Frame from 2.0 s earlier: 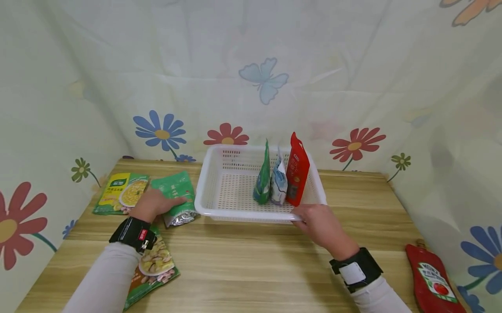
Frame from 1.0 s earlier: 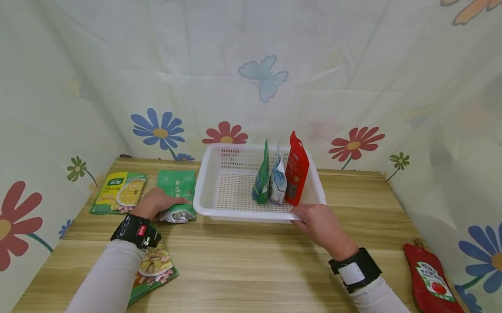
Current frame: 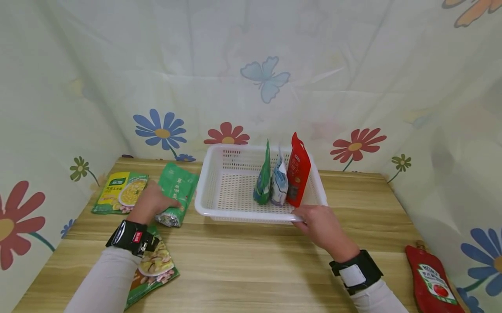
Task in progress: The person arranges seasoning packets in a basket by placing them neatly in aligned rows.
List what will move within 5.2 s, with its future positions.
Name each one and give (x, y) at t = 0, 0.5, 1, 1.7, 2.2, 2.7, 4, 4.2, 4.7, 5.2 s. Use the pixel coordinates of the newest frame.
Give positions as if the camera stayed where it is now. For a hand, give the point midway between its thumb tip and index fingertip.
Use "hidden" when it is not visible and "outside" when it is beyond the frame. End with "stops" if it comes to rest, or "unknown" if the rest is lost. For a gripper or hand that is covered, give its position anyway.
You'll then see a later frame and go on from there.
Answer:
green salt pouch with white lettering: (176, 192) (172, 188) (167, 178) (167, 165) (187, 168) (220, 188) (262, 214) (262, 214) (268, 210) (280, 190)
left hand: (174, 196) (171, 189) (168, 184) (172, 173) (194, 174) (225, 192) (263, 215) (264, 215) (259, 210) (265, 181)
right hand: (292, 218) (293, 218) (293, 218) (292, 218) (292, 218) (275, 216) (263, 214) (262, 215) (268, 211) (278, 195)

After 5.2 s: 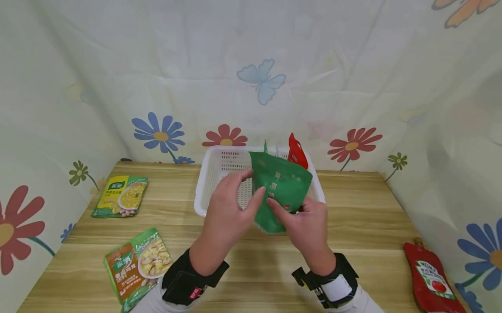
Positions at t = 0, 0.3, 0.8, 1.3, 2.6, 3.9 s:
green salt pouch with white lettering: (278, 190) (279, 183) (279, 184) (269, 180) (249, 178) (236, 174)
left hand: (263, 181) (281, 178) (294, 179) (291, 175) (256, 174) (243, 160)
right hand: (276, 195) (279, 192) (284, 195) (273, 193) (263, 215) (291, 218)

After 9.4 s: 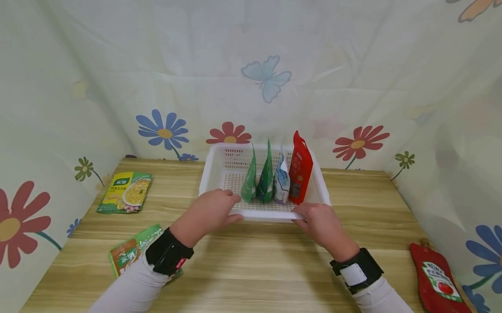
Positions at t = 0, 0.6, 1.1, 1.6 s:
right hand: (294, 216) (294, 216) (293, 216) (307, 216)

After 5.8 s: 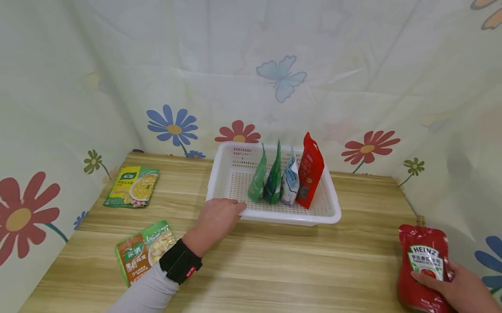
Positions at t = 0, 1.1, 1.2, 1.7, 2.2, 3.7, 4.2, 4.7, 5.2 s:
red Heinz ketchup pouch: (424, 267) (357, 233) (353, 232) (326, 228) (300, 227) (286, 244) (285, 261) (280, 275) (284, 261)
left hand: (243, 210) (243, 212) (244, 212) (248, 213) (276, 207) (295, 223) (294, 238) (290, 254) (298, 221)
right hand: (426, 272) (354, 228) (349, 226) (322, 222) (297, 221) (286, 239) (289, 251) (272, 273) (274, 256)

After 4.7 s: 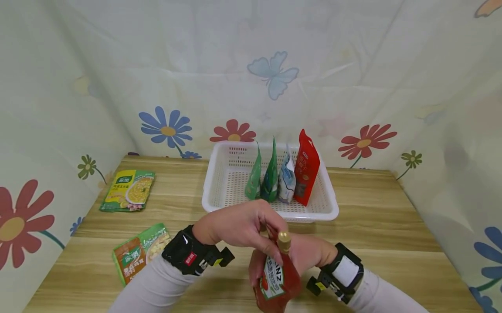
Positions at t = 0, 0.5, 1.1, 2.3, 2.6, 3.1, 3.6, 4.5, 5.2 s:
red Heinz ketchup pouch: (277, 275) (281, 261) (284, 229) (281, 229) (274, 225) (268, 225) (257, 213) (239, 174) (239, 175)
left hand: (286, 254) (293, 220) (294, 222) (288, 218) (282, 213) (275, 210) (263, 195) (249, 151) (246, 155)
right hand: (269, 273) (271, 256) (278, 232) (279, 229) (297, 213) (304, 217) stops

